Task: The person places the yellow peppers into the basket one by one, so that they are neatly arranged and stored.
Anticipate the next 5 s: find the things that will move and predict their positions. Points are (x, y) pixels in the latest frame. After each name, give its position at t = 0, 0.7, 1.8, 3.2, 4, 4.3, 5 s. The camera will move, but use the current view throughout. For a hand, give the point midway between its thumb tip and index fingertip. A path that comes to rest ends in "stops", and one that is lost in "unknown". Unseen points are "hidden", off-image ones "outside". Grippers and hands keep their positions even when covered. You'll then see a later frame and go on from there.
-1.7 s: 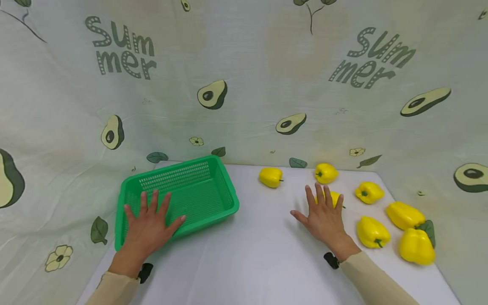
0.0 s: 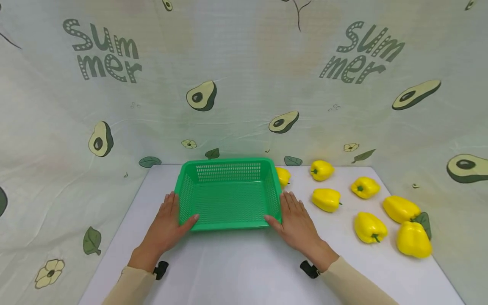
green plastic basket: (229, 195) (247, 204) stops
yellow bell pepper: (326, 199) (326, 199) (326, 199) (328, 197) (324, 199) (323, 199) (320, 191)
left hand: (184, 208) (202, 216) unknown
right hand: (276, 207) (299, 222) (329, 203) (339, 200) (328, 200) (327, 201) (326, 193)

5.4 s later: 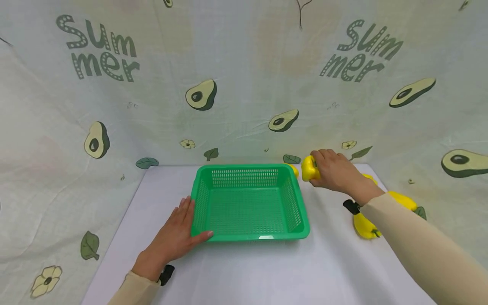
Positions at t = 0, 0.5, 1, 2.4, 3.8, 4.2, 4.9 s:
yellow bell pepper: (310, 169) (250, 172) (218, 188) (211, 188) (216, 187) stops
right hand: (315, 171) (253, 174) (221, 190) (212, 188) (222, 184) (255, 179) (346, 193)

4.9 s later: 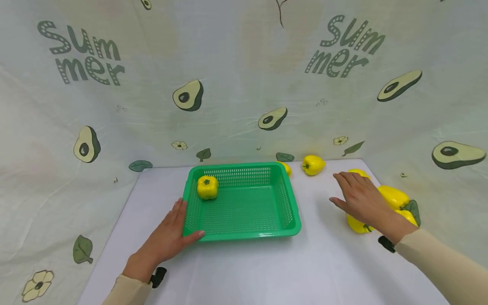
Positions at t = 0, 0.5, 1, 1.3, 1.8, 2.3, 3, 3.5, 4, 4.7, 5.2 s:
yellow bell pepper: (360, 222) (358, 218) (355, 212) (353, 209) (351, 205) (343, 201) (341, 198) (339, 196) (335, 190) (319, 174) (282, 167)
right hand: (335, 190) (367, 222) (362, 222) (359, 217) (356, 209) (348, 204) (346, 202) (344, 199) (340, 193) (323, 177) (285, 169)

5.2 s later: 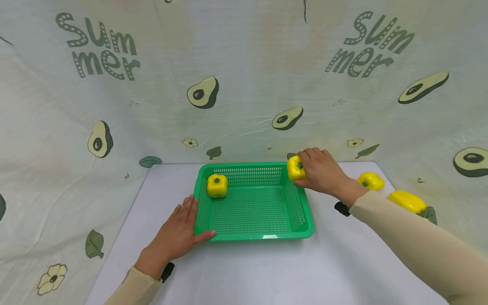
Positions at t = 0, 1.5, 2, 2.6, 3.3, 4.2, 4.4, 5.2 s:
yellow bell pepper: (297, 169) (238, 186) (235, 186) (235, 184) (235, 184) (240, 184) stops
right hand: (300, 171) (239, 190) (236, 188) (236, 187) (236, 187) (244, 179) (252, 175) (330, 178)

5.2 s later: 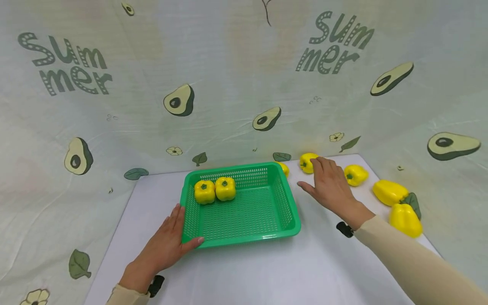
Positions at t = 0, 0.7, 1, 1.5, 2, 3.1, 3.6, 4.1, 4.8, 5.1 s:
yellow bell pepper: (406, 220) (401, 215) (400, 214) (401, 215) (355, 202) (337, 204) (335, 202) (333, 198) (331, 198) (329, 198)
right hand: (310, 174) (394, 211) (407, 219) (409, 225) (360, 207) (348, 207) (344, 205) (342, 200) (335, 200) (334, 201)

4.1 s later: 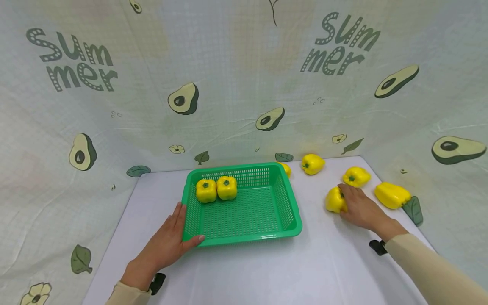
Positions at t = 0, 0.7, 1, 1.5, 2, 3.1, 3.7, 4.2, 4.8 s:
yellow bell pepper: (335, 200) (333, 199) (331, 200) (329, 193) (323, 186) (260, 171) (248, 184) (246, 187) (243, 187)
right hand: (344, 202) (337, 202) (336, 203) (334, 197) (327, 189) (262, 173) (250, 186) (247, 188) (245, 190)

